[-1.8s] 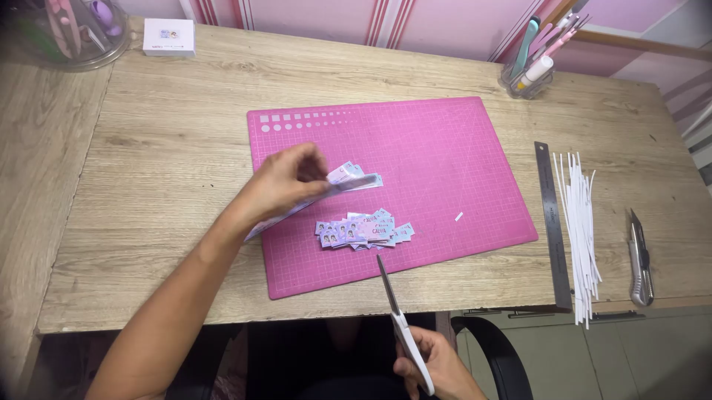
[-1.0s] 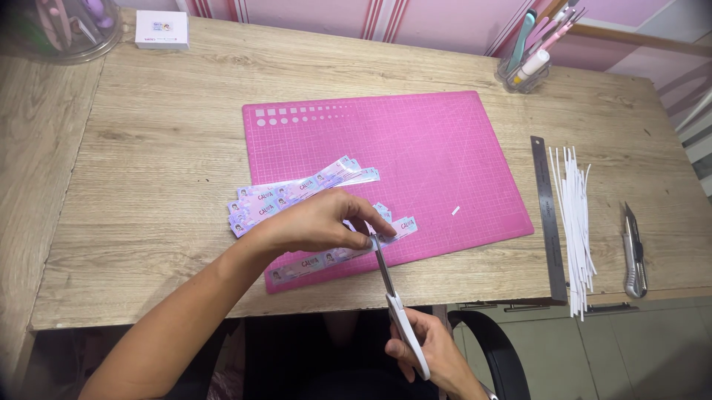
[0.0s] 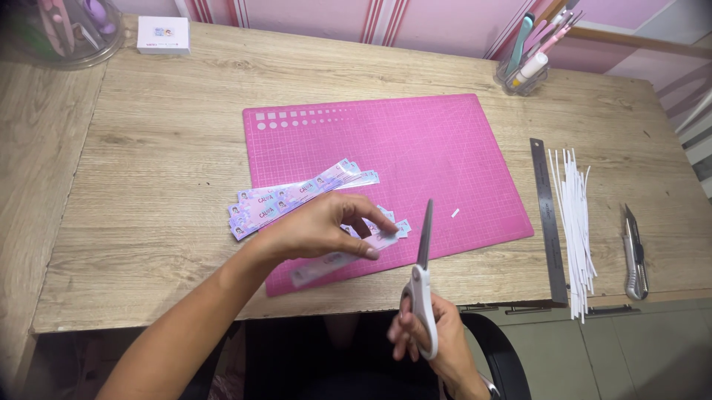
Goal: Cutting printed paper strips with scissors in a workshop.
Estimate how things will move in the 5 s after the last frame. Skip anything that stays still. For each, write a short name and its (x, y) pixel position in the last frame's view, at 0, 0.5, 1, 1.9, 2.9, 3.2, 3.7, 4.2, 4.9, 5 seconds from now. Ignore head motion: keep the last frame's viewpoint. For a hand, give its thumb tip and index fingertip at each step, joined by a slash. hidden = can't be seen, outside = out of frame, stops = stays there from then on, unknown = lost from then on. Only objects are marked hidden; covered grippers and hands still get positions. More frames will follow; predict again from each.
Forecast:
white-handled scissors: (421, 280) (393, 310) (391, 312) (398, 315) (392, 311) (397, 306) (393, 302) (396, 309) (390, 312) (389, 310)
pastel printed label strip: (339, 259) (359, 252) (359, 254) (352, 230) hidden hidden hidden hidden hidden hidden
pastel printed label strip: hidden hidden hidden hidden (326, 223) (340, 253) (340, 256) (311, 235) (356, 249) (358, 251)
left hand: (378, 257)/(395, 230) (364, 256)/(389, 240) (360, 258)/(391, 247) (365, 216)/(369, 191) (352, 212)/(367, 202) (364, 248)/(391, 239) (367, 250)/(392, 239) (353, 221)/(360, 219) (356, 259)/(382, 238) (357, 260)/(382, 243)
right hand: (399, 314)/(403, 315) (388, 356)/(396, 352) (379, 354)/(399, 353) (389, 359)/(410, 361) (388, 360)/(396, 353) (386, 349)/(403, 347) (379, 345)/(401, 347) (386, 352)/(402, 354) (385, 357)/(395, 352) (384, 354)/(396, 351)

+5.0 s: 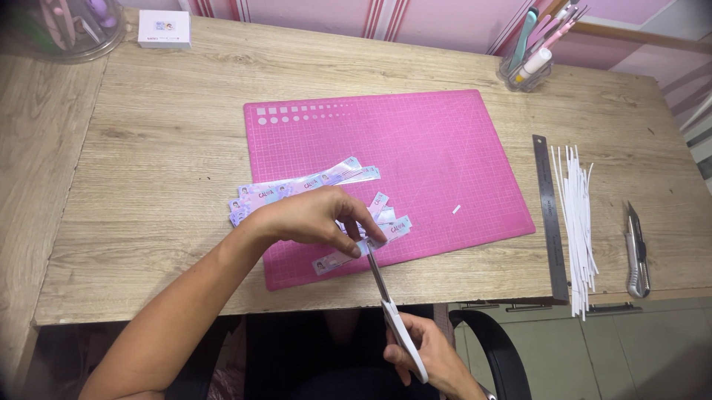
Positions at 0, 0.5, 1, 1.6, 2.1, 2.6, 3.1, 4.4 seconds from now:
pastel printed label strip: (358, 249) (360, 250) (327, 236) hidden hidden hidden hidden hidden
pastel printed label strip: hidden hidden hidden (300, 188) (304, 185) (307, 190) (338, 251) (321, 249)
left hand: (357, 259)/(382, 241) (360, 256)/(386, 242) (337, 233)/(345, 225) (365, 227)/(395, 191) (319, 189)/(312, 176) (326, 188)/(325, 175) (364, 242)/(390, 234) (349, 244)/(368, 217)

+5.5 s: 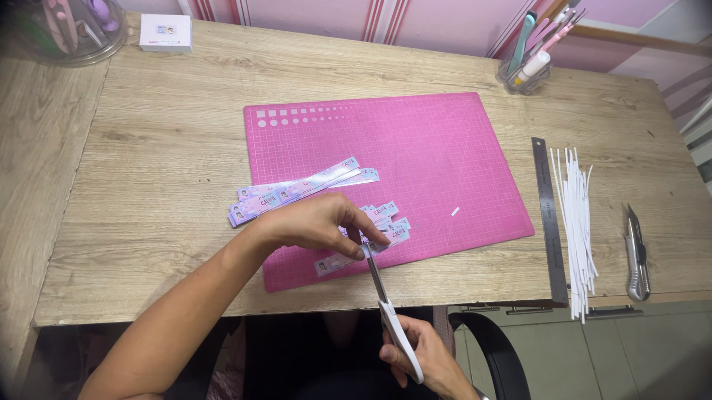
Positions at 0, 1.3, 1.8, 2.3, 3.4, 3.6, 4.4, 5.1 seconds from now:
pastel printed label strip: (298, 190) (303, 186) (305, 180) (304, 180) (334, 230) (336, 249) (330, 253) (335, 258)
left hand: (358, 257)/(387, 245) (327, 192)/(322, 170) (322, 185)/(322, 163) (324, 180)/(321, 169) (354, 218)/(375, 213) (362, 241)/(388, 233) (353, 241)/(385, 234) (358, 246)/(390, 239)

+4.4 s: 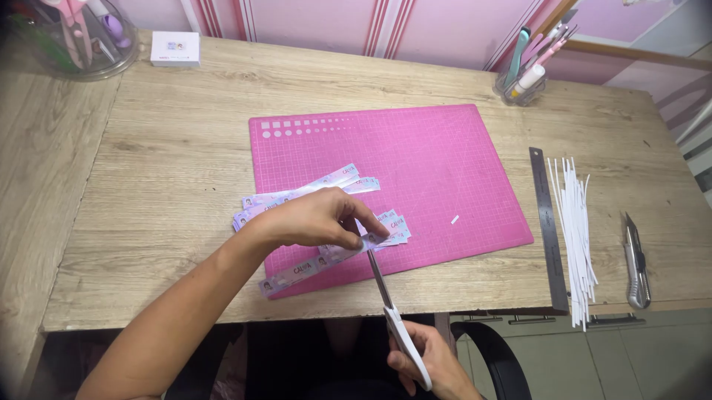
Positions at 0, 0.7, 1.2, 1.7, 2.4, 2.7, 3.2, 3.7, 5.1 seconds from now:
pastel printed label strip: (332, 257) (337, 262) (311, 255) (321, 256) (354, 255) (357, 258) (357, 257) (360, 231) hidden
left hand: (354, 245)/(385, 239) (358, 250)/(390, 244) (339, 238)/(365, 236) (360, 232)/(371, 220) (352, 258)/(382, 242) (355, 260)/(388, 248) (355, 260)/(387, 249) (372, 213)/(371, 192) (324, 188)/(323, 180)
right hand: (387, 359)/(399, 359) (380, 349)/(395, 350) (376, 356)/(395, 358) (382, 357)/(397, 359) (384, 363)/(394, 360) (376, 359)/(391, 357) (369, 357)/(390, 357) (377, 362)/(396, 363) (371, 362)/(394, 359)

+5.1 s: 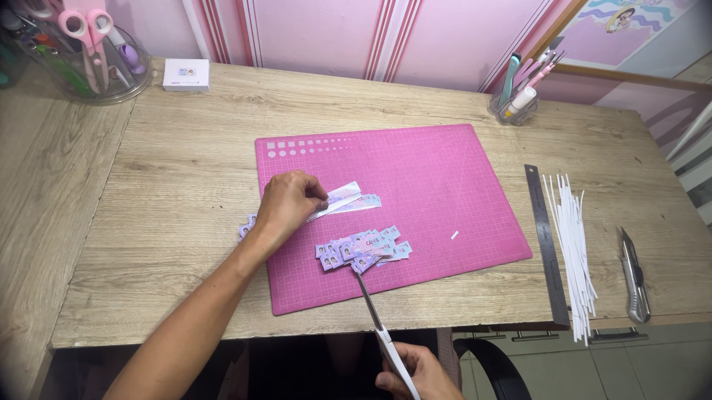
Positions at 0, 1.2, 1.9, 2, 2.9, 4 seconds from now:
pastel printed label strip: (309, 207) (309, 208) (334, 267) (332, 272) (335, 280) (347, 267)
left hand: (328, 206)/(327, 199) (328, 201)/(328, 202) (355, 259)/(382, 251) (355, 268)/(387, 256) (351, 272)/(393, 260) (361, 262)/(367, 257)
right hand: (373, 379)/(396, 376) (369, 383)/(393, 378) (388, 374)/(395, 370) (387, 373)/(398, 373) (377, 371)/(396, 371) (385, 380)/(393, 373)

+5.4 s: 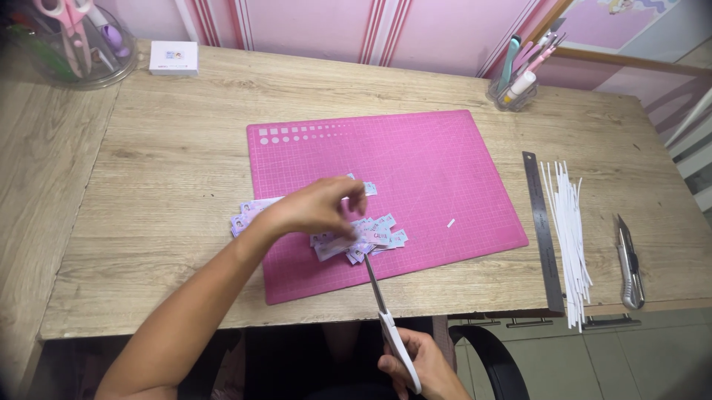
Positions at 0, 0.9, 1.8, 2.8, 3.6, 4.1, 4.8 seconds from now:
pastel printed label strip: hidden (301, 198) (301, 199) (330, 267) (303, 246) (327, 244) (353, 260)
left hand: (352, 236)/(357, 217) (323, 198)/(321, 184) (317, 199)/(310, 194) (354, 256)/(381, 251) (343, 233)/(350, 226) (354, 248)/(361, 234) (351, 261)/(382, 253)

